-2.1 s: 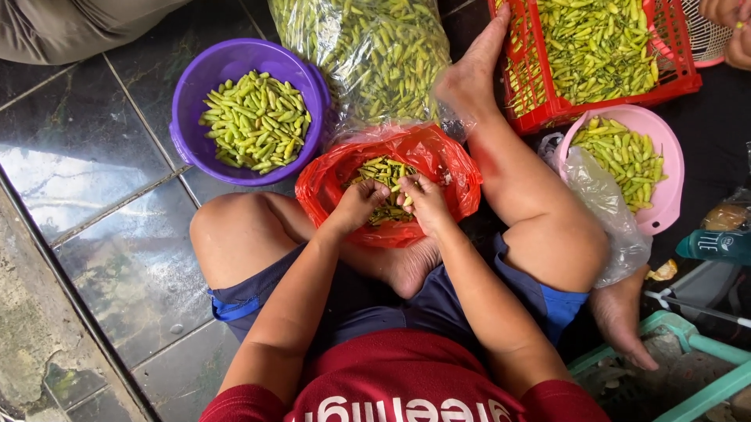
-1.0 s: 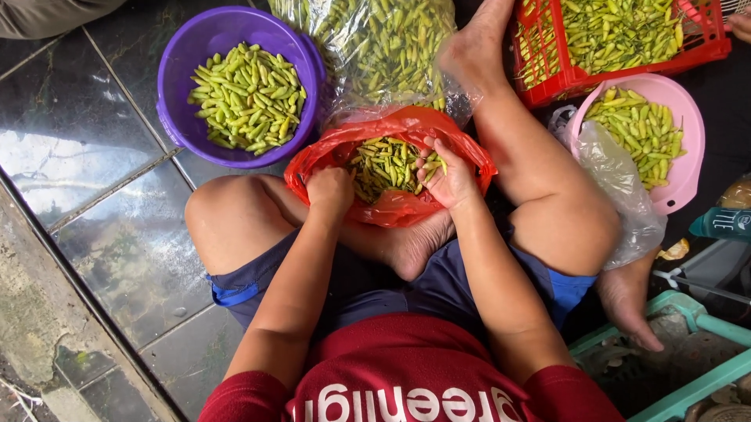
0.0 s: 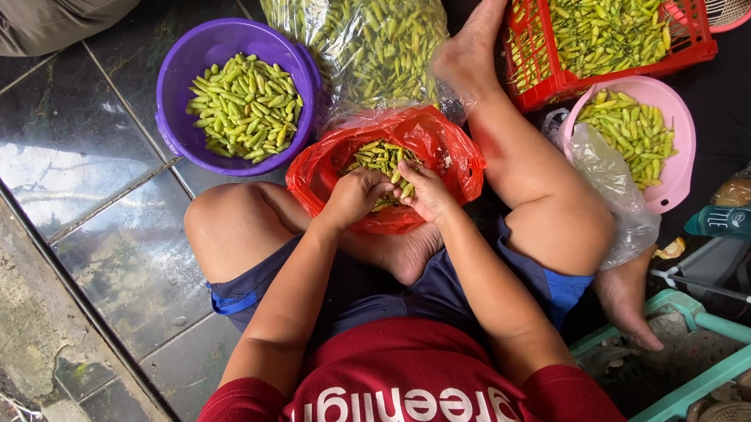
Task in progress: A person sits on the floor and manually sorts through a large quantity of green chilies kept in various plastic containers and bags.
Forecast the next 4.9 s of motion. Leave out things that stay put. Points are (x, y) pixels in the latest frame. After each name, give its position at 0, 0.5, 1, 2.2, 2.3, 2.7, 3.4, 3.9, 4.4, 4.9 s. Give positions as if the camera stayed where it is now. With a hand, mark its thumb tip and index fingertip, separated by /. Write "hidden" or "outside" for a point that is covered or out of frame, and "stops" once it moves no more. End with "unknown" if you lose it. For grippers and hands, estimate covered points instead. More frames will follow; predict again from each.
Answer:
handful of green chilies: (402, 183) (415, 174) (423, 169) (402, 183) (402, 183) (423, 170) (413, 179) (403, 184) (404, 184) (448, 157)
left hand: (391, 185)/(387, 192) (383, 176)/(379, 178) (343, 173)/(345, 169) (387, 183)/(387, 189) (388, 182)/(389, 188) (357, 164)/(351, 160) (368, 180)/(358, 176) (383, 185)/(382, 181) (391, 184)/(387, 185) (365, 172)/(368, 170)
right hand: (400, 160)/(400, 171) (420, 148)/(415, 163) (433, 142)/(420, 148) (400, 158)/(396, 170) (400, 158)/(395, 171) (426, 144)/(419, 154) (415, 150)/(406, 160) (388, 169)/(390, 168) (402, 158)/(397, 171) (455, 131)/(444, 136)

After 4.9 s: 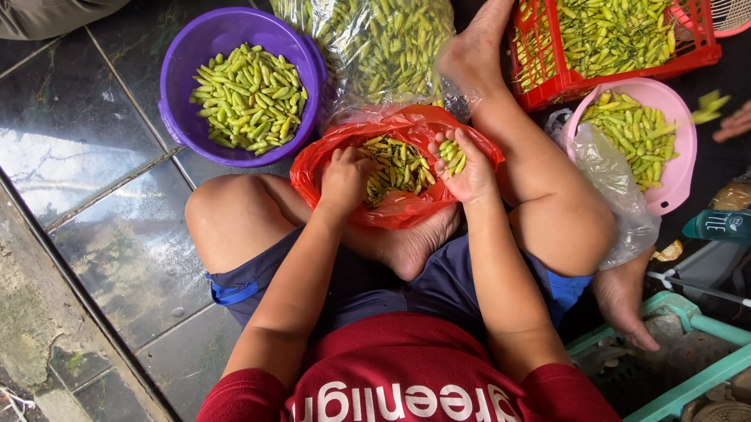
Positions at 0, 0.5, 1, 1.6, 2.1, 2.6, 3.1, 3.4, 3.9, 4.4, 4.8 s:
handful of green chilies: (452, 156) (426, 170) (410, 183) (411, 175) (406, 178) (424, 175) (415, 180) (407, 179) (407, 178) (405, 176) (420, 170)
left hand: (368, 169)/(371, 166) (377, 178)/(371, 171) (381, 168)/(384, 164) (389, 166)/(390, 167) (391, 160)/(391, 168) (372, 170)/(373, 167) (380, 175)/(375, 173) (391, 174)/(389, 174) (391, 167)/(392, 169) (396, 168)/(397, 170) (379, 154)/(380, 156)
right hand: (460, 129)/(448, 134) (430, 142)/(421, 148) (405, 157)/(401, 163) (400, 160)/(404, 162) (401, 162)/(403, 165) (428, 153)/(427, 154) (409, 154)/(404, 159) (399, 163)/(398, 163) (402, 158)/(397, 159) (407, 155)/(397, 161) (425, 143)/(416, 155)

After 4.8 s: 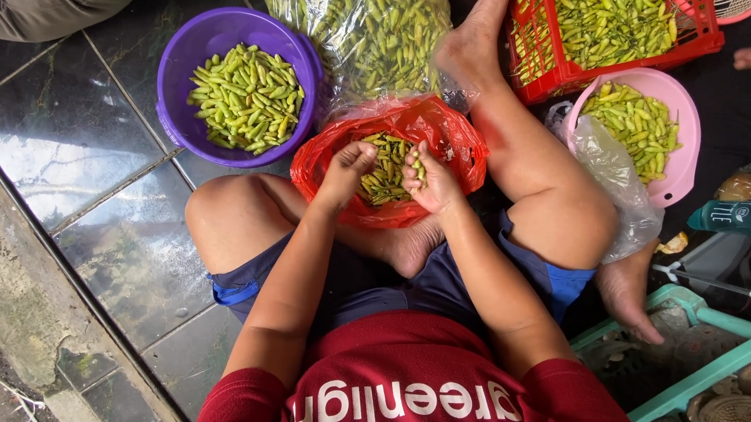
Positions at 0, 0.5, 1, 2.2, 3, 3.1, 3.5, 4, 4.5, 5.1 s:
handful of green chilies: (418, 168) (430, 169) (412, 174) (423, 170) (419, 170) (415, 176) (410, 175) (415, 173) (339, 127) hidden
left hand: (375, 151)/(377, 154) (360, 168)/(365, 158) (373, 158)/(367, 158) (369, 143)/(369, 149) (379, 169)/(374, 165) (381, 167)/(375, 165) (388, 167)/(389, 169) (392, 166)/(394, 166) (369, 155)/(366, 151) (370, 157)/(368, 148)
right hand: (422, 139)/(413, 152) (441, 133)/(427, 154) (407, 148)/(401, 155) (425, 139)/(419, 148) (423, 136)/(420, 157) (411, 145)/(411, 157) (403, 152)/(403, 158) (421, 139)/(411, 155) (338, 94)/(327, 101) (371, 131)/(371, 132)

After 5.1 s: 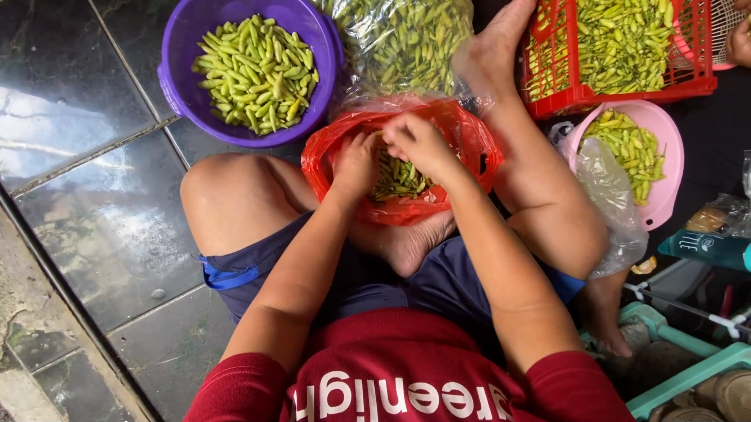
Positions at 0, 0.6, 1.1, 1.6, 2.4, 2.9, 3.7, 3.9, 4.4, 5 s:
small bunch of green chilies: hidden hidden hidden hidden hidden hidden (409, 149) (409, 153) (404, 154) (404, 133)
left hand: (377, 156)/(376, 147) (386, 163)/(381, 153) (382, 156)/(381, 151) (399, 144)/(394, 142) (394, 146)/(388, 150) (401, 156)/(399, 157) (402, 159)/(403, 158) (402, 159)/(403, 158) (402, 158)/(403, 157) (381, 131)/(385, 130)
right hand: (388, 131)/(387, 132) (409, 180)/(409, 159) outside (723, 161)/(704, 159) (393, 164)/(397, 154) (403, 149)/(401, 144) (405, 149)/(403, 145) (406, 150)/(406, 146) (405, 147)/(406, 142) (405, 125)/(403, 124)

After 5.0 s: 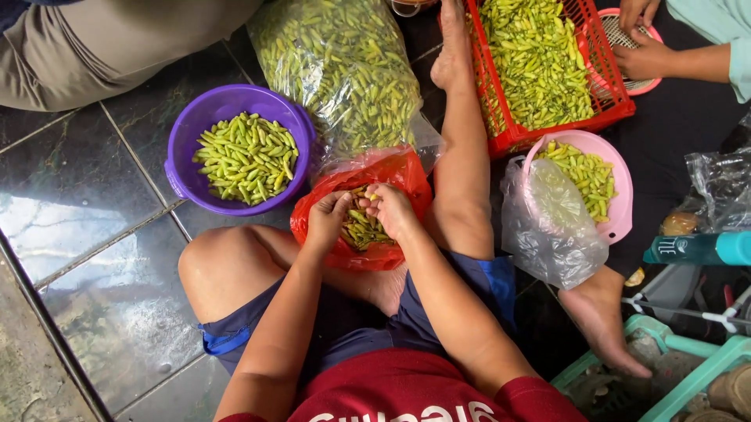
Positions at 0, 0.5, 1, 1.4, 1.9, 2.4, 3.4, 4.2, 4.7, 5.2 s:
small bunch of green chilies: (371, 197) (361, 205) (373, 212) (375, 213) (381, 225) (377, 224) (388, 207) (384, 216) stops
left hand: (349, 197)/(353, 196) (347, 193)/(352, 195) (365, 213)/(363, 213) (367, 218)/(365, 222) (374, 222)/(370, 228) (372, 218)/(370, 225) (357, 213)/(359, 210) (375, 219)/(377, 224) (369, 215)/(371, 220) (355, 209)/(355, 203)
right hand: (371, 190)/(369, 189) (360, 203)/(361, 201) (370, 202)/(372, 204) (373, 203)/(375, 208) (379, 207)/(378, 212) (381, 201)/(377, 211) (381, 206)/(385, 200) (379, 198)/(382, 205) (387, 193)/(385, 204) (385, 218)/(395, 220)

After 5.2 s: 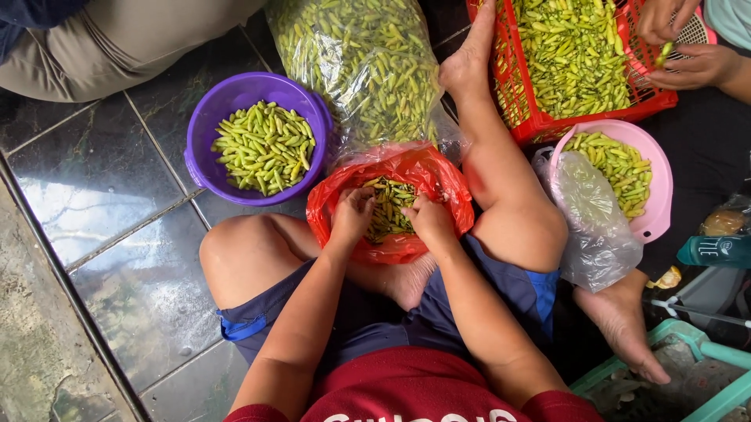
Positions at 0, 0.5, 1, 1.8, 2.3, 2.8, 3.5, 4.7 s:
red plastic bag of chilies: (390, 204) (390, 204) (392, 224) (389, 201) stops
small bunch of green chilies: (406, 207) (409, 211) hidden hidden (401, 202) (405, 192) (399, 199) (413, 189)
left hand: (373, 201)/(373, 194) (386, 217)/(385, 212) (380, 201)/(380, 191) (376, 216)/(371, 205) (385, 215)/(385, 204) (383, 199)/(382, 197) (381, 194)/(381, 196) (365, 202)/(368, 194)
right hand: (403, 210)/(413, 212) (396, 216)/(405, 211) (402, 203)/(402, 188) (400, 213)/(395, 190) (395, 207)/(395, 202) (394, 190)/(400, 186) (386, 200)/(387, 193) (416, 178)/(415, 176)

